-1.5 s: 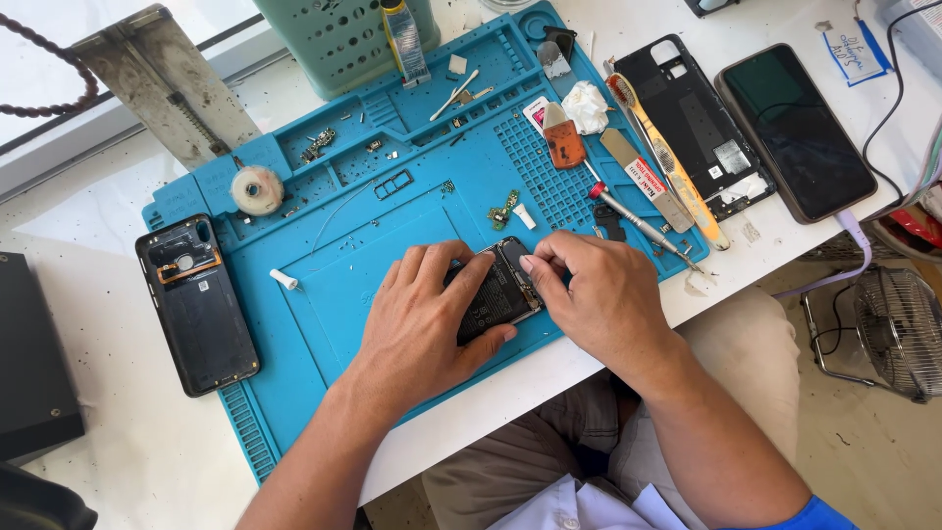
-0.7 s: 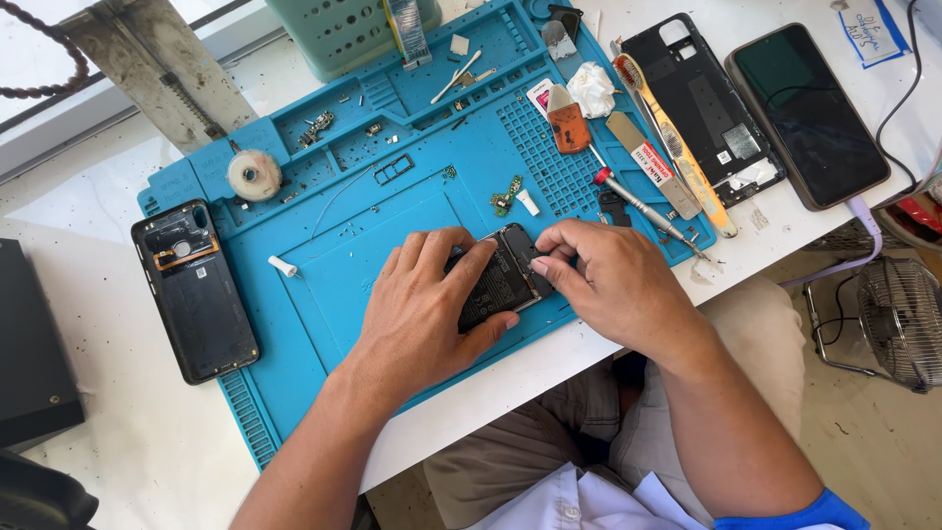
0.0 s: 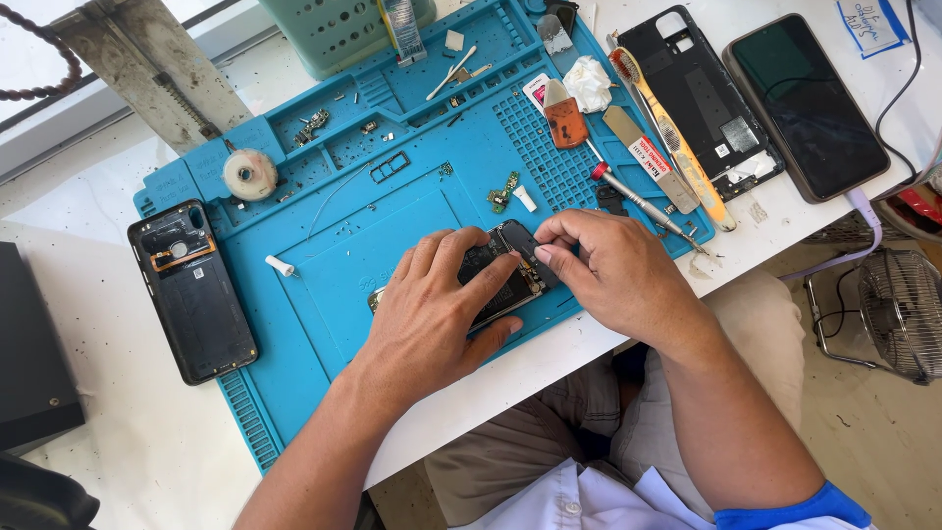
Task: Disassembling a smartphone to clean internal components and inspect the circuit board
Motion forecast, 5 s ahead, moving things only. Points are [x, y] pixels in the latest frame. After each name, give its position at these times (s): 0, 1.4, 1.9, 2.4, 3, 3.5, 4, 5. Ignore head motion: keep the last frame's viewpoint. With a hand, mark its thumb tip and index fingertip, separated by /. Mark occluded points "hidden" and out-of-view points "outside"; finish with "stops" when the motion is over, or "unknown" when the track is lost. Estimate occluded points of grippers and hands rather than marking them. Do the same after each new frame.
opened smartphone with exposed battery: [471, 284] [477, 285] [480, 291] [470, 275] [204, 206] [180, 258] [182, 255] hidden
black plastic speaker module: [530, 252] [541, 146] [548, 147] stops
small green circuit board: [503, 193] [503, 193] [501, 195] [568, 173] [708, 180] [687, 191] [607, 251] [534, 320]
metal spring-clamp board holder: [155, 69] [155, 69] [155, 69] [155, 69] [155, 69] [155, 69] [155, 69] [223, 135]
left hand: [512, 322]/[515, 261] [510, 321]/[499, 255] [499, 328]/[490, 258] [490, 324]/[460, 223] [249, 234]/[132, 167] [206, 244]/[108, 219] [199, 232]/[151, 221] unknown
right hand: [548, 246]/[536, 248] [566, 160]/[563, 147] [504, 207]/[506, 172] [580, 162]/[590, 150] [736, 174]/[751, 167] [709, 185]/[720, 175] [623, 258]/[656, 239] [537, 327]/[560, 335]

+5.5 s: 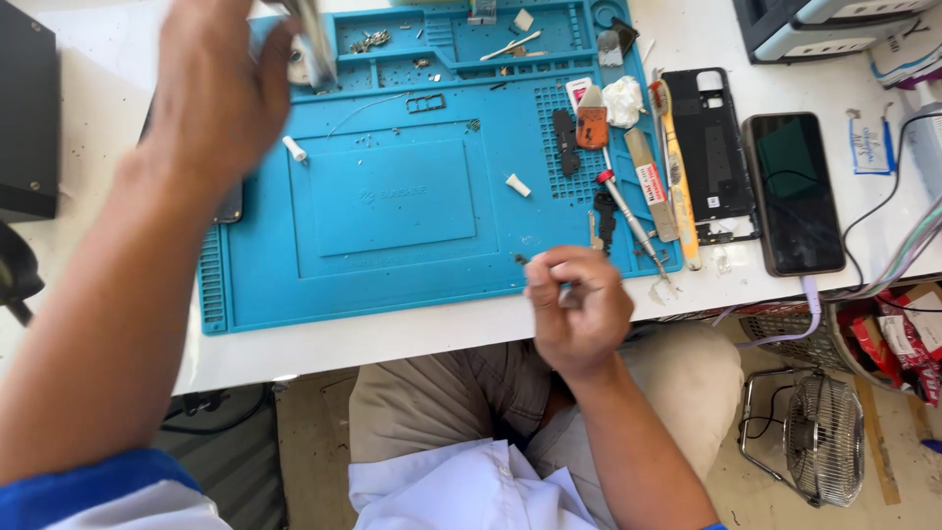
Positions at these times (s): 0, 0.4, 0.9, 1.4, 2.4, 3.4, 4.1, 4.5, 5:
small green circuit board: [523, 261] [564, 261] [593, 281] [598, 280] [551, 236] [472, 244] [459, 247] [451, 259] [471, 260]
metal spring-clamp board holder: [312, 41] [446, 224] [455, 222] [446, 210] [424, 226] [350, 192] stops
left hand: [303, 17]/outside [443, 216]/[441, 217] [454, 217]/[447, 228] [444, 221]/[442, 222] [416, 240]/[430, 230] [446, 274]/[451, 224] [426, 234]/[450, 221] [441, 243]/[446, 184] [444, 256]/[460, 224]
right hand: [536, 265]/[555, 280] [591, 256]/[608, 263] [634, 266]/[643, 268] [627, 265]/[644, 267] [568, 244]/[581, 241] [510, 248]/[511, 235] [482, 275]/[489, 255] [447, 291]/[472, 223] [458, 276]/[484, 245]

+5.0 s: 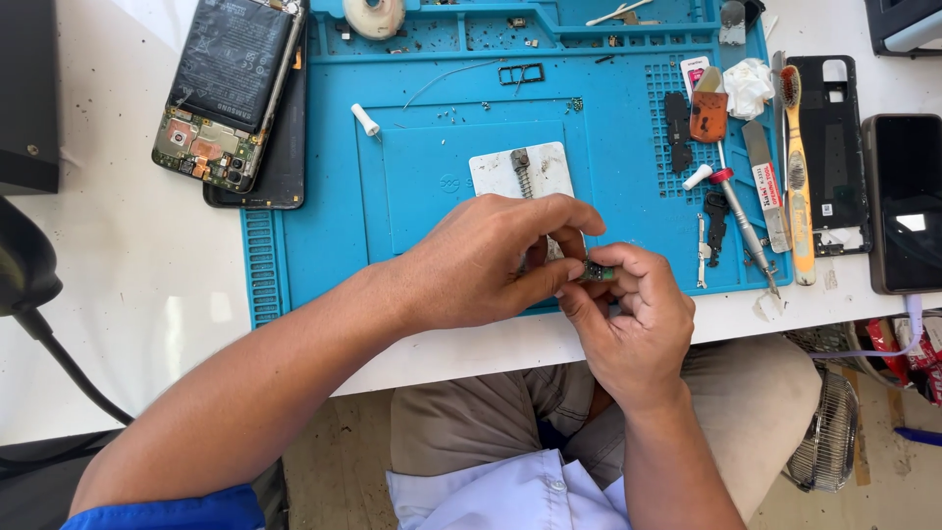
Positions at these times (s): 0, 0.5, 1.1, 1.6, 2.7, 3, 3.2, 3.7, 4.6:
small green circuit board: [593, 272] [567, 266] [564, 273] [557, 275] [559, 274] [559, 275] [558, 276] [561, 275] [565, 273]
metal spring-clamp board holder: [525, 199] [525, 199] [525, 199] [538, 220] [537, 218] [538, 217] [540, 217] stops
left hand: [571, 269]/[597, 233] [554, 266]/[570, 239] [545, 265]/[559, 252] [509, 280]/[518, 285] [522, 293]/[512, 287] [520, 289]/[514, 285] [527, 290]/[503, 289] [529, 289]/[517, 279] [521, 276]/[528, 274]
right hand: [562, 286]/[598, 253] [564, 275]/[583, 248] [575, 279]/[573, 240] stops

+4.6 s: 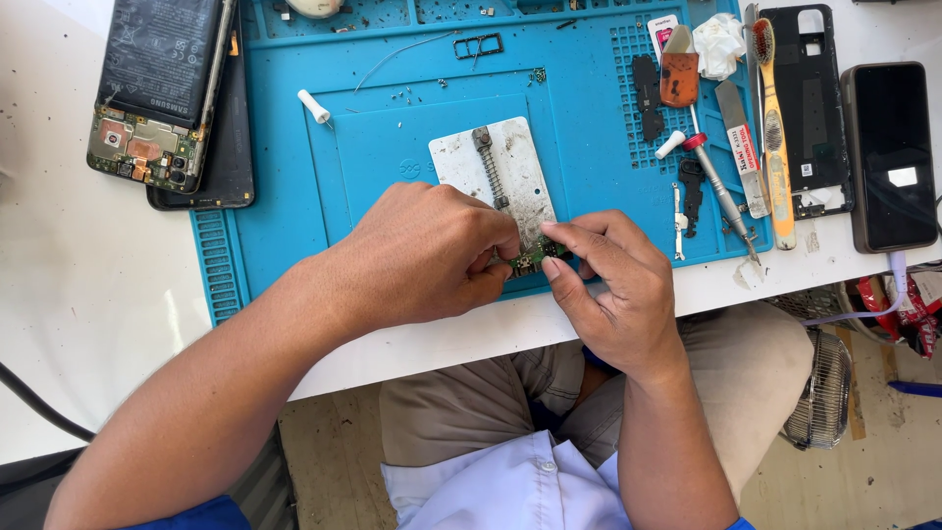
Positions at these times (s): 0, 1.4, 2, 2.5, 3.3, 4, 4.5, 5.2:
left hand: [489, 263]/[497, 260] [489, 261]/[491, 263] [489, 261]/[493, 262] [488, 261]/[489, 253] [493, 242]/[505, 246] [504, 283]/[495, 269] [519, 282]/[497, 259] [514, 277]/[500, 261]

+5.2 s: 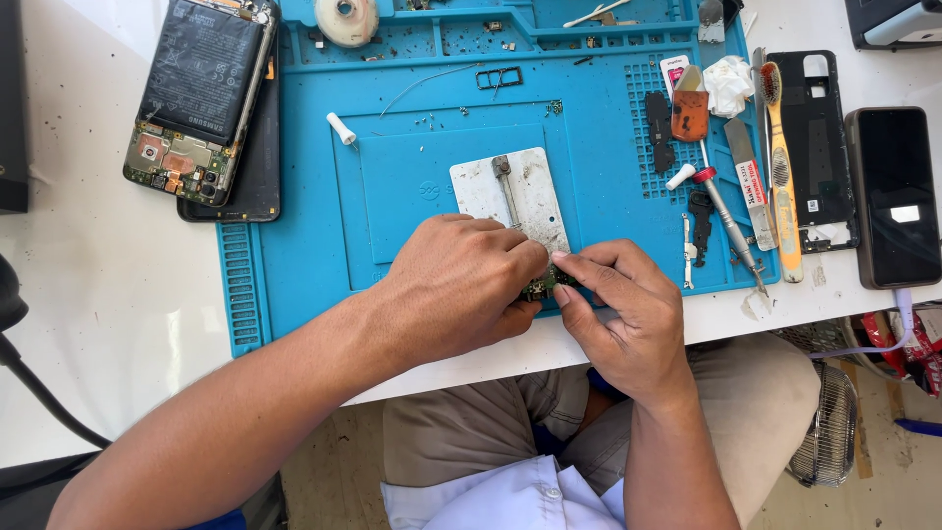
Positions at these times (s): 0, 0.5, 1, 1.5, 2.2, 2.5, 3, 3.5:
left hand: [528, 299]/[514, 282] [531, 325]/[509, 144] [559, 287]/[509, 153] [548, 335]/[518, 181] [526, 312]/[510, 213] [529, 309]/[494, 228] [523, 309]/[488, 247] [526, 313]/[499, 246]
right hand: [559, 282]/[552, 249] [560, 288]/[557, 257] [559, 287]/[556, 255] [560, 288]/[559, 257] [561, 287]/[559, 255] [562, 287]/[560, 255] [560, 288]/[558, 257] [557, 305]/[562, 227]

